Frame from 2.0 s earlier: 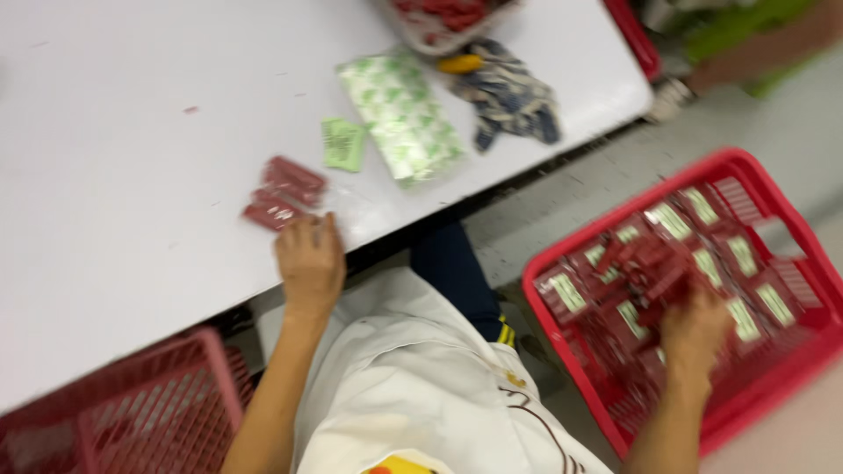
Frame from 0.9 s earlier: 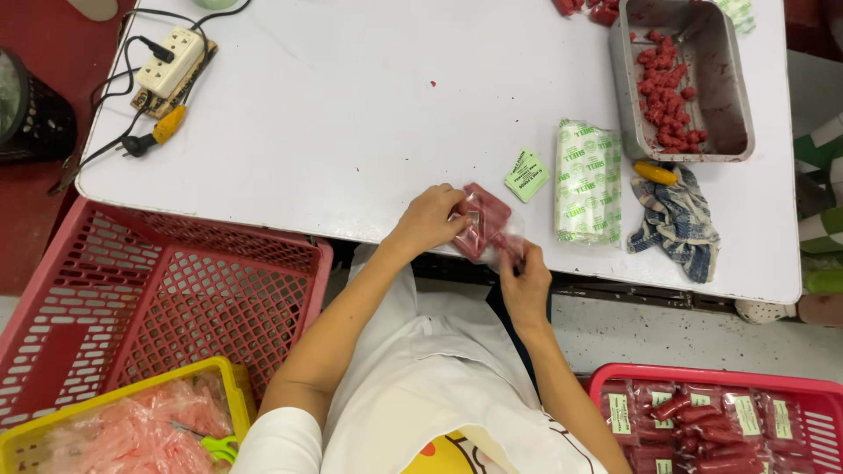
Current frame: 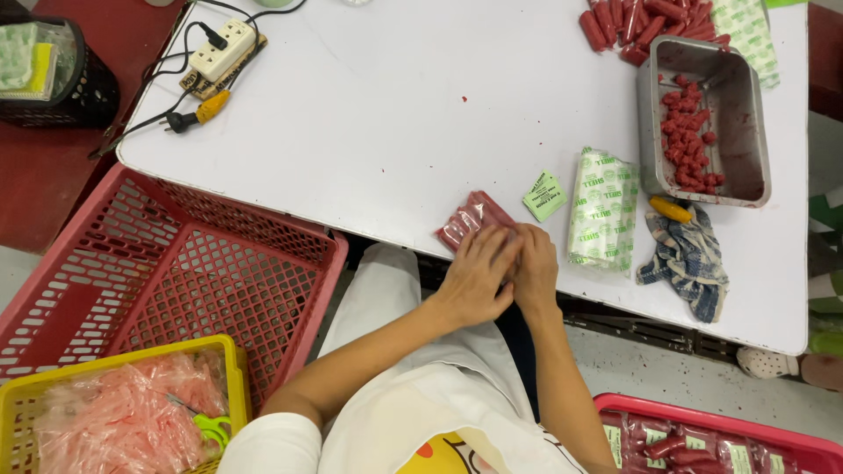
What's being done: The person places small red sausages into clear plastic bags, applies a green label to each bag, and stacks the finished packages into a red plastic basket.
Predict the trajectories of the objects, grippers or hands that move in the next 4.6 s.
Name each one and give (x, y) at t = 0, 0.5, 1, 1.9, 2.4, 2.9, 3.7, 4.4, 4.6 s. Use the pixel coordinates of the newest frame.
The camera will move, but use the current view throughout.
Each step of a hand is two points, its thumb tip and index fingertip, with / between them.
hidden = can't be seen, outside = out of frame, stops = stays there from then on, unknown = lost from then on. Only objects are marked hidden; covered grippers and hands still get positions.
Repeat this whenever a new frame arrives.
green paper label: hidden hidden hidden hidden (553, 192) (565, 205) (477, 306) (496, 314) (499, 254)
stack of green labels: (544, 198) (544, 198) (544, 198) (549, 195) (549, 192) (559, 202) stops
left hand: (513, 284)/(525, 238) (490, 250)/(491, 253) (495, 222)/(497, 225) (517, 230)/(518, 208) (531, 211)/(544, 184) (557, 219)/(560, 200) (471, 267)/(471, 265) (498, 274)/(500, 276) (519, 277)/(517, 278)
right hand: (508, 247)/(514, 228) (494, 241)/(497, 221) (507, 273)/(507, 271) (544, 226)/(549, 213) (542, 214)/(544, 208) (576, 229)/(574, 218) (480, 311)/(480, 313) (499, 310)/(503, 316) (502, 272)/(500, 285)

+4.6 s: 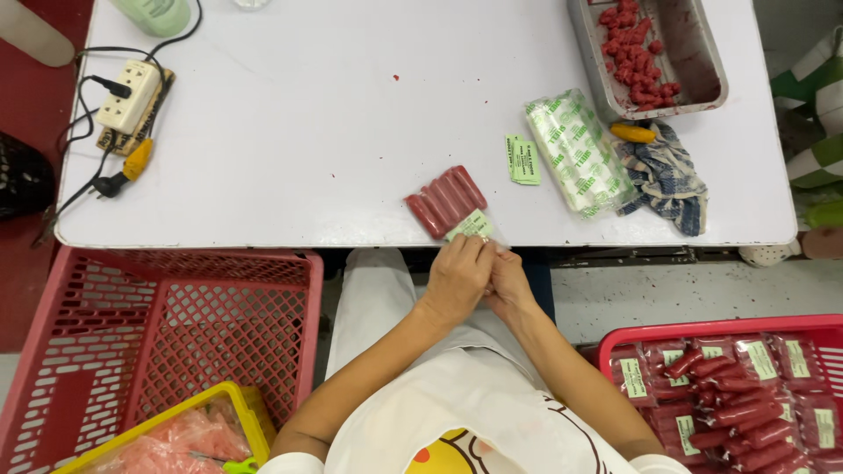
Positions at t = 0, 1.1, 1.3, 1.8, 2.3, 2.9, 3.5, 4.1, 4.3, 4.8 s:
clear plastic bag of sausages: (448, 204) (447, 206) (472, 236) (438, 185) (429, 221) (397, 201) (309, 193) stops
green paper label: (470, 228) (473, 239) (474, 241) (440, 203) (424, 200) (404, 197) (317, 183) stops
green-printed pack of plastic bags: (578, 153) (578, 153) (578, 153) (578, 153) (578, 153) (578, 153) (578, 153) (592, 148) (601, 144) (598, 150)
metal pan of sausage scraps: (648, 47) (648, 47) (648, 47) (648, 47) (648, 47) (648, 47) (640, 39) (696, 55) (722, 54) (714, 104)
left hand: (493, 248)/(491, 248) (496, 214)/(499, 195) (503, 203)/(502, 196) (424, 192)/(411, 184) (410, 214)/(399, 215) (389, 201)/(374, 165) (480, 204)/(484, 193) (593, 205)/(597, 145) (593, 192)/(598, 144) (605, 116)/(585, 97)
right hand: (480, 244)/(481, 257) (495, 269)/(489, 260) (518, 256)/(514, 253) (448, 172)/(443, 156) (422, 245)/(418, 234) (461, 197)/(457, 168) (713, 80)/(723, 62) (761, 110)/(775, 92) (779, 97)/(796, 82) (615, 206)/(626, 203)

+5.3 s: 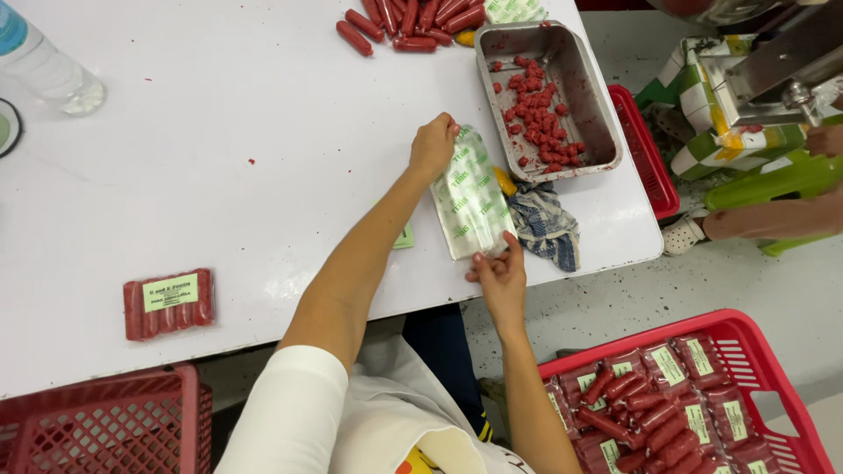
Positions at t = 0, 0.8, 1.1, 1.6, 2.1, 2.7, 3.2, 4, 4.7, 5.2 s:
clear plastic bag for sausages: hidden hidden hidden hidden hidden hidden (482, 247) (318, 227) (308, 224) (305, 228)
stack of green labels: (403, 237) (397, 221) stops
green-printed pack of plastic bags: (470, 195) (464, 188) (473, 184) (471, 176) (469, 176) (465, 178) stops
handful of red sausages: hidden hidden hidden hidden hidden hidden hidden (623, 417) (621, 388) (611, 376)
left hand: (459, 126)/(455, 134) (407, 250)/(410, 233) (500, 238)/(504, 233) (488, 250)/(503, 227) (481, 242)/(494, 235) (480, 261)/(476, 253) (464, 241)/(460, 241) (335, 261)/(338, 264) (329, 262)/(333, 262) (324, 263)/(326, 267)
right hand: (481, 255)/(508, 236) (478, 341)/(478, 332) (527, 385)/(529, 378) (604, 432)/(608, 420) (612, 435)/(620, 416) (663, 405)/(663, 397) (592, 403)/(592, 390) (650, 429)/(641, 409) (612, 393)/(623, 394) (607, 383)/(611, 378)

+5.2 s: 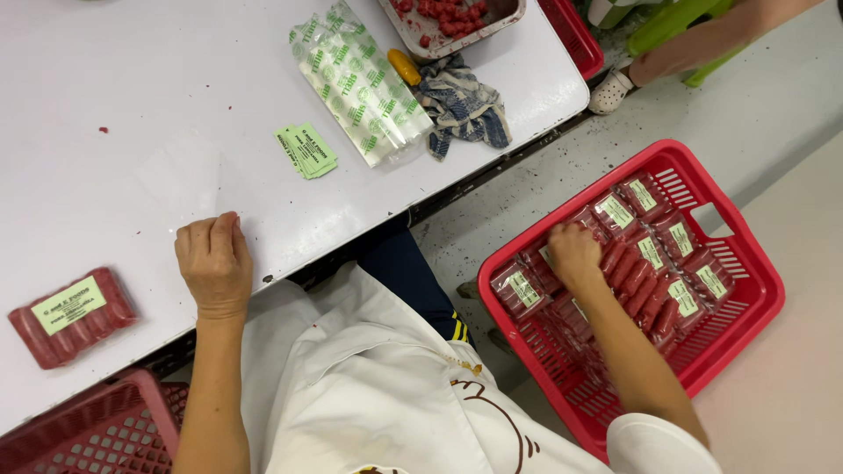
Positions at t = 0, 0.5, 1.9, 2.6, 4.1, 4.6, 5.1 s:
clear plastic bag for sausages: (184, 184) (194, 221) (184, 213) (209, 249) (239, 231) (250, 229) (252, 223)
handful of red sausages: (564, 237) (409, 246) (222, 205) (212, 247) (237, 231) (244, 229) (246, 225)
left hand: (227, 217)/(230, 219) (275, 219)/(274, 224) (282, 201)/(281, 203) (298, 239)/(309, 224) (224, 228)/(209, 217) (205, 232)/(197, 225) (205, 230)/(201, 223)
right hand: (562, 245)/(564, 240) (435, 222)/(432, 212) (287, 231)/(281, 206) (282, 254)/(276, 230) (276, 215)/(278, 215) (588, 253)/(571, 247) (558, 254)/(560, 230)

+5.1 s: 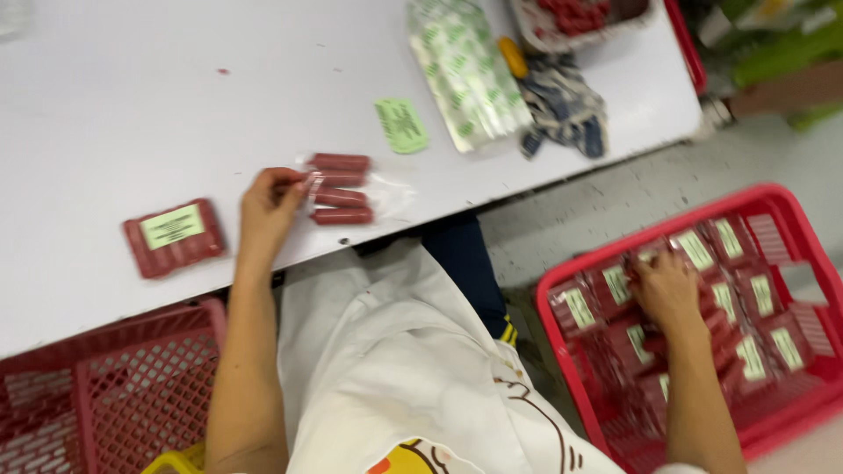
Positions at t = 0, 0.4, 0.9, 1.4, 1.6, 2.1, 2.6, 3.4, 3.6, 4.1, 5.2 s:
clear plastic bag for sausages: (345, 188) (352, 191) (339, 194) (309, 203) (314, 195) (307, 204) (313, 201) (315, 190) (313, 191) (313, 191) (329, 202)
green paper label: hidden hidden hidden hidden hidden hidden hidden (395, 131) (398, 136) (400, 180) (322, 205)
handful of red sausages: (340, 188) (345, 192) (340, 194) (307, 201) (314, 194) (306, 203) (311, 198) (314, 185) (311, 188) (311, 188) (330, 202)
small red sausage: (637, 274) (467, 208) (350, 198) hidden hidden hidden hidden hidden hidden hidden hidden
left hand: (302, 186)/(300, 178) (308, 184)/(305, 177) (311, 197)/(305, 179) (383, 239)/(349, 201) (352, 205)/(354, 202) (330, 262)/(331, 260) (331, 241)/(327, 232) (355, 222)/(355, 215) (371, 243)/(381, 221) (387, 193)/(373, 153) (312, 231)/(312, 215)
right hand: (629, 284)/(636, 260) (479, 215)/(487, 199) (358, 198)/(359, 188) (388, 216)/(404, 191) (345, 202)/(332, 181) (325, 227)/(305, 197) (371, 219)/(344, 183) (408, 148)/(410, 131) (411, 154)/(412, 146) (419, 192)/(420, 172) (334, 213)/(339, 211)

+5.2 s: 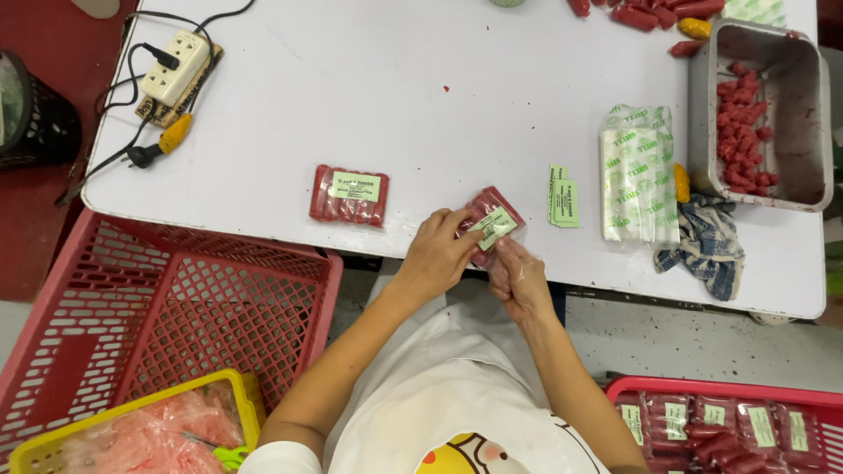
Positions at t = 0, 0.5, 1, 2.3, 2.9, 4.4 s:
clear plastic bag for sausages: (489, 226) (478, 223) (474, 227) (448, 217) (362, 192) (508, 244)
green paper label: (491, 228) (486, 224) (473, 229) hidden (362, 182) hidden
handful of red sausages: (489, 226) (474, 220) (471, 231) (455, 213) (364, 192) hidden
left hand: (476, 245)/(480, 232) (534, 247)/(543, 238) (491, 210)/(480, 183) (432, 223)/(436, 203) (336, 161)/(330, 147) (677, 315)/(660, 305)
right hand: (498, 239)/(496, 238) (503, 297)/(493, 286) (494, 212)/(498, 207) (466, 226)/(475, 188) (415, 217)/(416, 195) (678, 413)/(688, 399)

